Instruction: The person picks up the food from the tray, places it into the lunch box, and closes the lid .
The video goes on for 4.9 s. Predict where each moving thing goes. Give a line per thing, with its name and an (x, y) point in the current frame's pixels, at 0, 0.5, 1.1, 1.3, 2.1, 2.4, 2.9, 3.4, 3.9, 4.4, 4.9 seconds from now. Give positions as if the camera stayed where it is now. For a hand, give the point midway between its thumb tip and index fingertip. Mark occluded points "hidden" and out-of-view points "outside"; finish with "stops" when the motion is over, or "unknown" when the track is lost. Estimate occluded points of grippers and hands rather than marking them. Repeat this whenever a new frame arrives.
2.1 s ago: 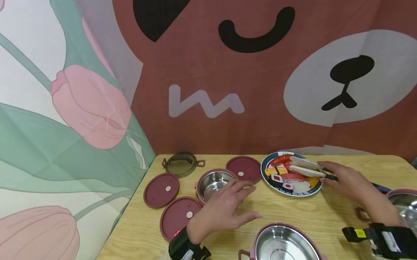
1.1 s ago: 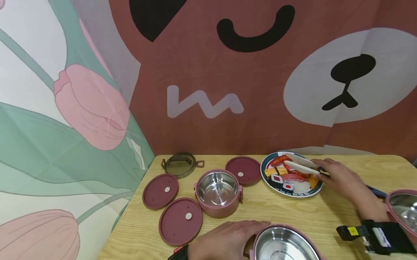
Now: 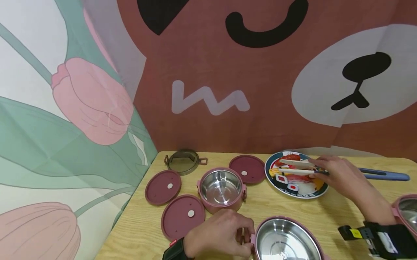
blue tongs with white tips: (327, 171) (327, 168) (323, 158) (319, 155) (319, 155) (321, 154) (331, 158) (336, 172) (335, 196) (326, 204) (323, 205)
large pink steel-lined lunch box bowl: (287, 245) (282, 237) stops
yellow egg sushi with black band: (280, 172) (280, 172) (280, 172) (280, 172) (280, 170) (281, 167) (282, 169) (277, 184) (273, 211) (269, 226) (268, 226)
left hand: (253, 247) (248, 235) stops
right hand: (313, 170) (312, 171) (309, 167) (306, 166) (306, 166) (309, 163) (317, 164) (318, 181) (315, 207) (303, 220) (301, 222)

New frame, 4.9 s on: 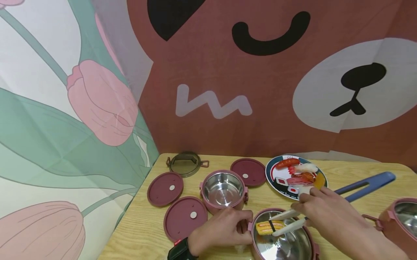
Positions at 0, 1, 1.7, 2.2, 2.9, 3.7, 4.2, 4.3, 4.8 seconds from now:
blue tongs with white tips: (323, 206) (340, 194) (332, 176) (328, 176) (321, 172) (316, 170) stops
right hand: (302, 222) (325, 200) (314, 182) (312, 182) (310, 178) (305, 174) stops

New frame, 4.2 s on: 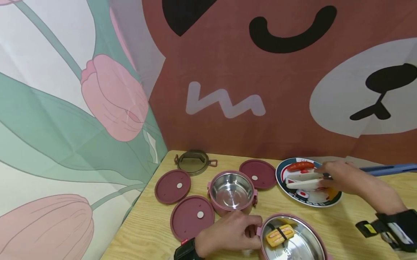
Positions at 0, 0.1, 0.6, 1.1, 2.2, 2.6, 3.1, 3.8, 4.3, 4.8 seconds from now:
blue tongs with white tips: (332, 177) (333, 177) (334, 176) (343, 179) (342, 222) (329, 229) (325, 231) (326, 236) (333, 244) (334, 251)
square maki roll with red center: (291, 182) (292, 182) (292, 181) (295, 185) (283, 240) (279, 252) (276, 254) stops
right hand: (320, 181) (321, 181) (321, 181) (328, 184) (317, 234) (308, 243) (304, 246) (305, 249) (308, 256) outside

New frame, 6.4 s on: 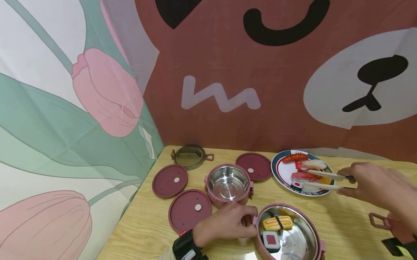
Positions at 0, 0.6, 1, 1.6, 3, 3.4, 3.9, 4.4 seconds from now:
blue tongs with white tips: (352, 183) (340, 177) (335, 175) (335, 175) (343, 177) (350, 186) (353, 206) (350, 226)
red tuna nigiri sushi: (302, 176) (302, 176) (302, 176) (301, 174) (303, 173) (301, 182) (293, 201) (292, 227)
right hand: (343, 188) (331, 181) (327, 179) (326, 179) (331, 180) (335, 189) (331, 207) (328, 232)

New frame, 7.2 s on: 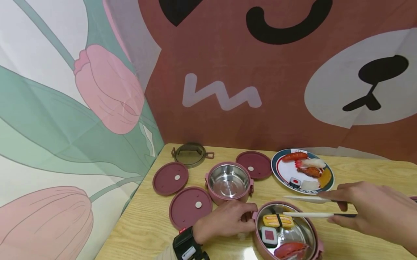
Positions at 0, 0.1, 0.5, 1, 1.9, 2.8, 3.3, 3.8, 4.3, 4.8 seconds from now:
blue tongs with white tips: (345, 208) (347, 203) (349, 191) (352, 180) (345, 174) (344, 175) (344, 174) (342, 173) (336, 169) (336, 172)
brown toy chicken wing: (310, 171) (310, 171) (310, 171) (310, 171) (310, 171) (307, 171) (305, 170) (298, 168) (295, 170) (295, 170)
right hand: (326, 211) (327, 206) (334, 192) (344, 181) (342, 179) (337, 179) (335, 178) (328, 176) (324, 173) (327, 177)

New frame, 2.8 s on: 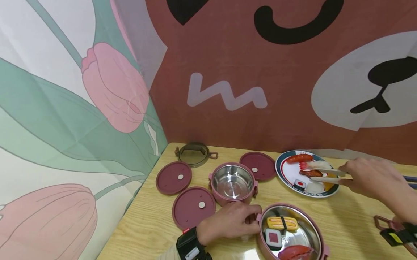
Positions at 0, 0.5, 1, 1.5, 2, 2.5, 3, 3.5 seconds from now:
blue tongs with white tips: (351, 178) (350, 177) (349, 176) (342, 171) (342, 175) (338, 174) (340, 176) hidden
brown toy chicken wing: (313, 173) (310, 172) (303, 170) (300, 172) (300, 172) (300, 172) (297, 172) hidden
right hand: (343, 182) (341, 181) (334, 179) (330, 176) (333, 180) (330, 179) (330, 178) unknown

